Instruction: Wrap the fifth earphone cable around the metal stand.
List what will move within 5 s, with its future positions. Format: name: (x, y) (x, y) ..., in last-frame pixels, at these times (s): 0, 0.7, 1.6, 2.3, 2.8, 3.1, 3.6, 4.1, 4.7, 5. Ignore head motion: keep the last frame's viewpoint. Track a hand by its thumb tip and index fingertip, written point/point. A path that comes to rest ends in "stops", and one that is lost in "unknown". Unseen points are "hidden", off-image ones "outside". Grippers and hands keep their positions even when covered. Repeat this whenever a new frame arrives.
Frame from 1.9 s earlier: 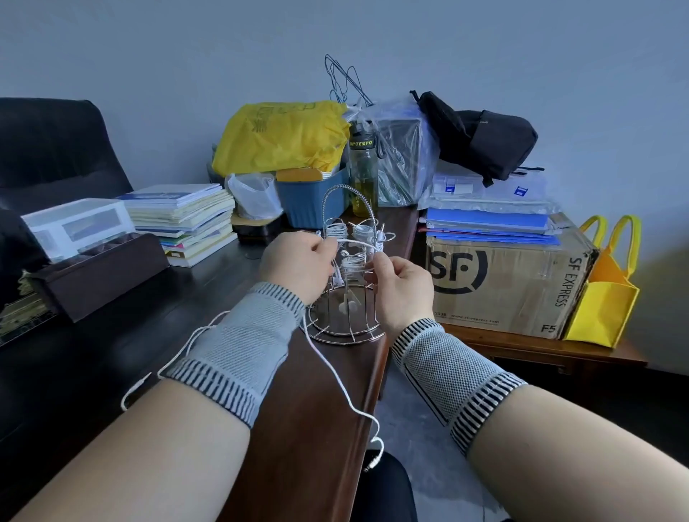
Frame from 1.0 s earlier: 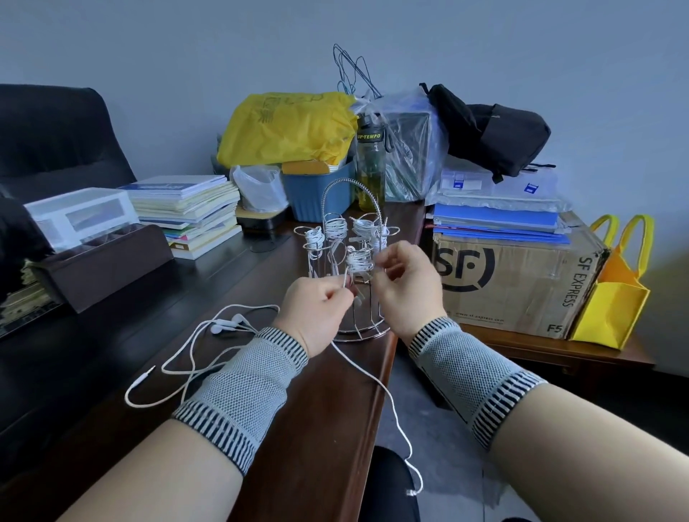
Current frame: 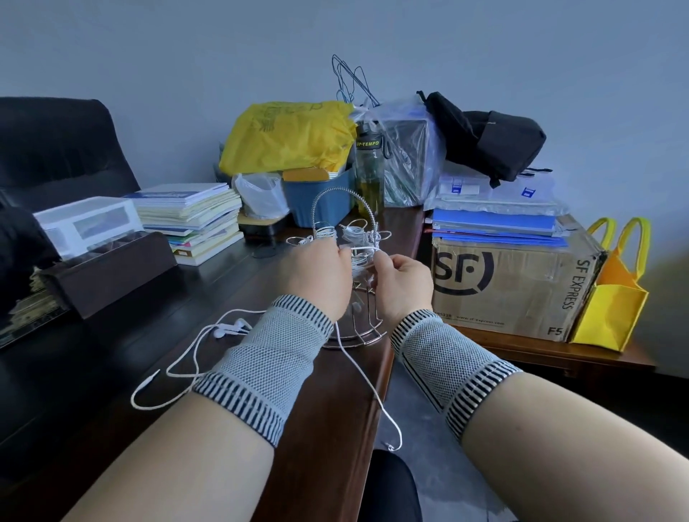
white wired earphones: (361, 260) (350, 267) (335, 270) (350, 264) (347, 270) (346, 270) (335, 285) (354, 264) (351, 270) (348, 267)
left hand: (342, 235)/(333, 265) (332, 274)/(334, 299) (321, 270)/(322, 286) (332, 241)/(342, 264) (325, 270)/(337, 291) (320, 286)/(331, 299) (332, 288)/(330, 296) (338, 272)/(342, 284) (333, 245)/(337, 277) (323, 246)/(317, 285)
right hand: (376, 252)/(376, 279) (370, 253)/(375, 263) (340, 275)/(340, 275) (369, 259)/(362, 280) (371, 253)/(379, 279) (363, 256)/(366, 271) (339, 288)/(327, 275) (358, 265)/(360, 273) (368, 255)/(362, 281) (368, 257)/(371, 283)

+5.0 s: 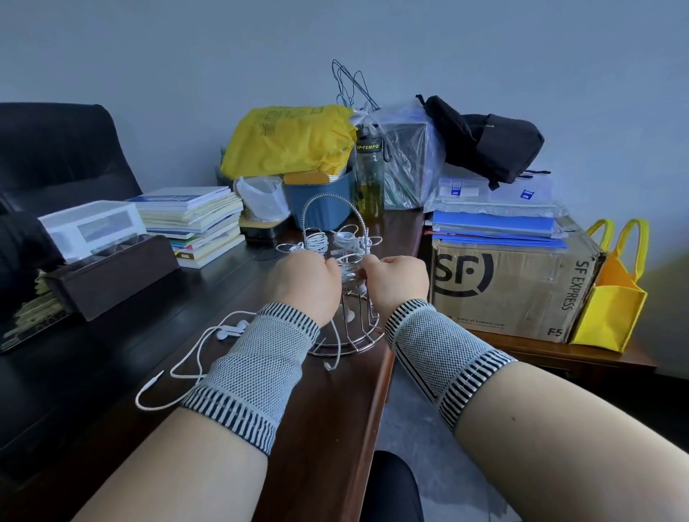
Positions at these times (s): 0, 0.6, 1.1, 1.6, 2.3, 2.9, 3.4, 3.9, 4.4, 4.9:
white wired earphones: (349, 269) (341, 273) (335, 271) (343, 267) (342, 271) (342, 269) (343, 270) (343, 266) (342, 269) (345, 276)
left hand: (325, 248)/(319, 286) (329, 289)/(322, 318) (325, 270)/(329, 288) (325, 241)/(331, 264) (328, 281)/(320, 300) (345, 285)/(348, 290) (323, 266)/(331, 250) (331, 263)/(346, 280) (328, 266)/(338, 294) (324, 268)/(340, 281)
right hand: (369, 259)/(372, 284) (359, 270)/(353, 270) (335, 276)/(336, 279) (361, 256)/(356, 280) (361, 259)/(363, 275) (331, 297)/(331, 295) (352, 292)/(342, 289) (357, 290)/(344, 282) (338, 291)/(323, 288) (355, 286)/(351, 261)

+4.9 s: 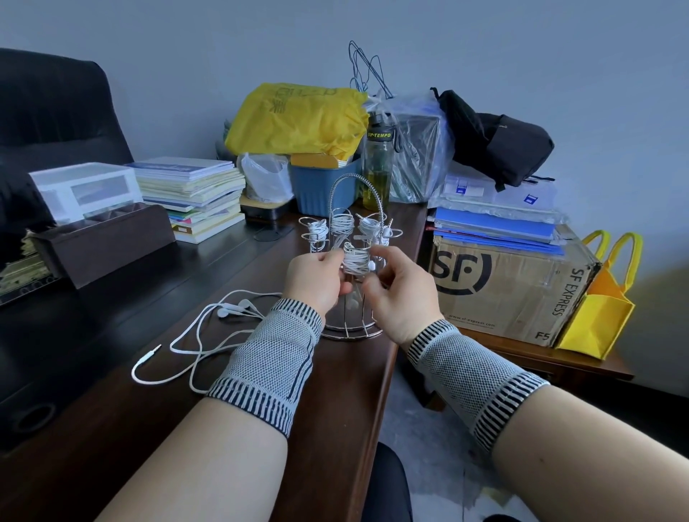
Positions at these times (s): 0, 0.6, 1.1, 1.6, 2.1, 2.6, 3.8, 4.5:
white wired earphones: (357, 262) (367, 263) (372, 267) (362, 264) (367, 261) stops
left hand: (336, 251)/(351, 267) (353, 263)/(354, 248) (364, 260)/(365, 255) (355, 257)/(355, 256) (340, 273)/(353, 280) (358, 256)/(360, 248) (355, 260)/(362, 255) (351, 263)/(357, 255)
right hand: (369, 273)/(365, 247) (384, 267)/(382, 273) (417, 243)/(424, 253) (371, 218)/(381, 221) (344, 258)/(344, 260) (368, 268)/(369, 265) (363, 268)/(368, 268) (358, 269)/(362, 272)

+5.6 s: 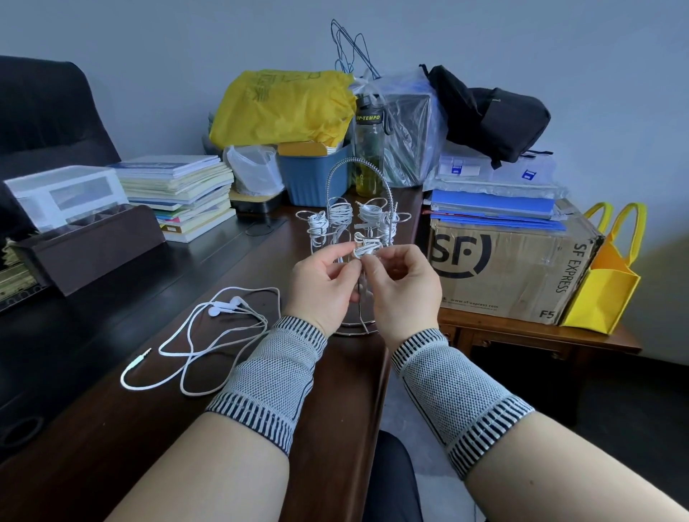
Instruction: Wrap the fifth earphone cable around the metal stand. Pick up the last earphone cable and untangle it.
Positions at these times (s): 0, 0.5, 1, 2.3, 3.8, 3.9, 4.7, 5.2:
white wired earphones: (367, 248) (365, 248) (366, 253) (369, 246) (365, 211) stops
metal wire stand: (356, 244) (356, 244) (356, 244) (356, 244) (354, 257) (354, 254) (347, 236) (339, 232)
left hand: (353, 261)/(354, 241) (360, 255)/(360, 243) (359, 251)/(358, 241) (362, 229)/(370, 230) (300, 259)/(310, 274) (310, 274)/(321, 283) (334, 297)/(338, 275) (274, 268)/(291, 263)
right hand: (367, 253)/(378, 255) (370, 252)/(379, 242) (394, 245)/(385, 247) (367, 220)/(377, 248) (352, 310)/(352, 315) (351, 309)/(355, 305) (352, 288)/(360, 296) (316, 310)/(310, 305)

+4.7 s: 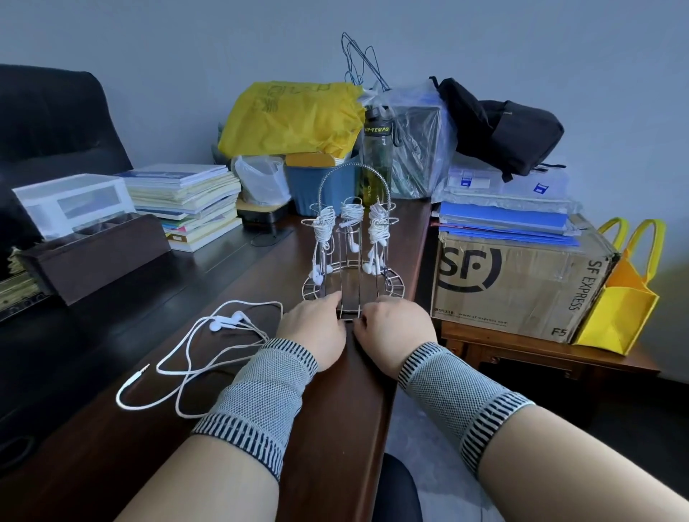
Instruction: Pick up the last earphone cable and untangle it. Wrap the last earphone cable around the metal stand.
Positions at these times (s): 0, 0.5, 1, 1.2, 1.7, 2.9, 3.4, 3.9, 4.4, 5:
white wired earphones: (196, 354) (196, 354) (243, 355) (246, 353) (255, 346) (264, 335) (251, 320) (274, 309) (283, 313) (296, 316)
left hand: (338, 314)/(343, 291) (278, 284)/(295, 278) (244, 317)/(248, 318) (236, 319)/(247, 316) (250, 320)/(242, 333) (254, 274)/(265, 290) (292, 235)/(290, 244) (310, 175)/(316, 185) (326, 199)/(323, 225) (328, 238)/(323, 269)
right hand: (357, 306)/(365, 314) (319, 329)/(314, 323) (255, 340)/(279, 346) (272, 341)/(281, 343) (286, 324)/(283, 328) (302, 294)/(291, 275) (352, 254)/(351, 265) (372, 155)/(368, 163) (342, 206)/(350, 209) (338, 222)/(330, 223)

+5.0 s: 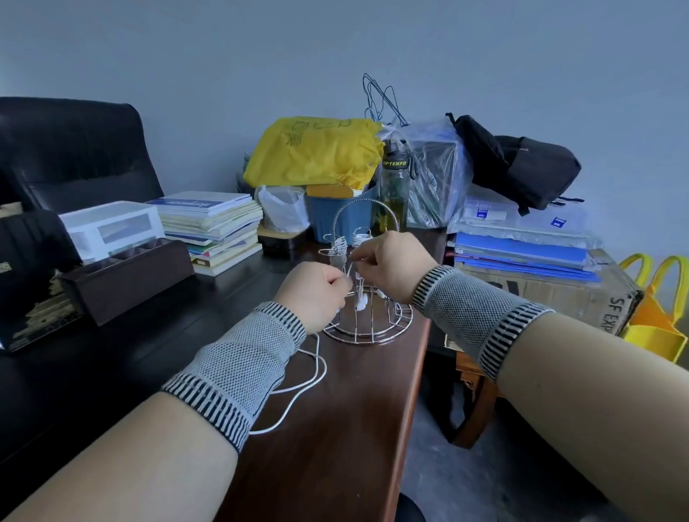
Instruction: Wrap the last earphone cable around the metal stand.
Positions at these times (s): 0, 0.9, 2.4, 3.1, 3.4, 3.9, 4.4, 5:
white wired earphones: (313, 350) (299, 348) (387, 344) (355, 329) (377, 315) (383, 349) (412, 424) (423, 417)
left hand: (347, 274)/(342, 305) (321, 313)/(309, 331) (357, 333)/(352, 346) (300, 289)/(301, 295) (380, 322)/(372, 338) (364, 312)/(357, 324) (352, 301)/(350, 315) (395, 313)/(385, 332)
right hand: (357, 259)/(349, 258) (397, 318)/(399, 335) (386, 380)/(403, 337) (412, 390)/(418, 343) (360, 336)/(383, 347) (365, 318)/(374, 337) (348, 310)/(345, 297) (387, 331)/(365, 308)

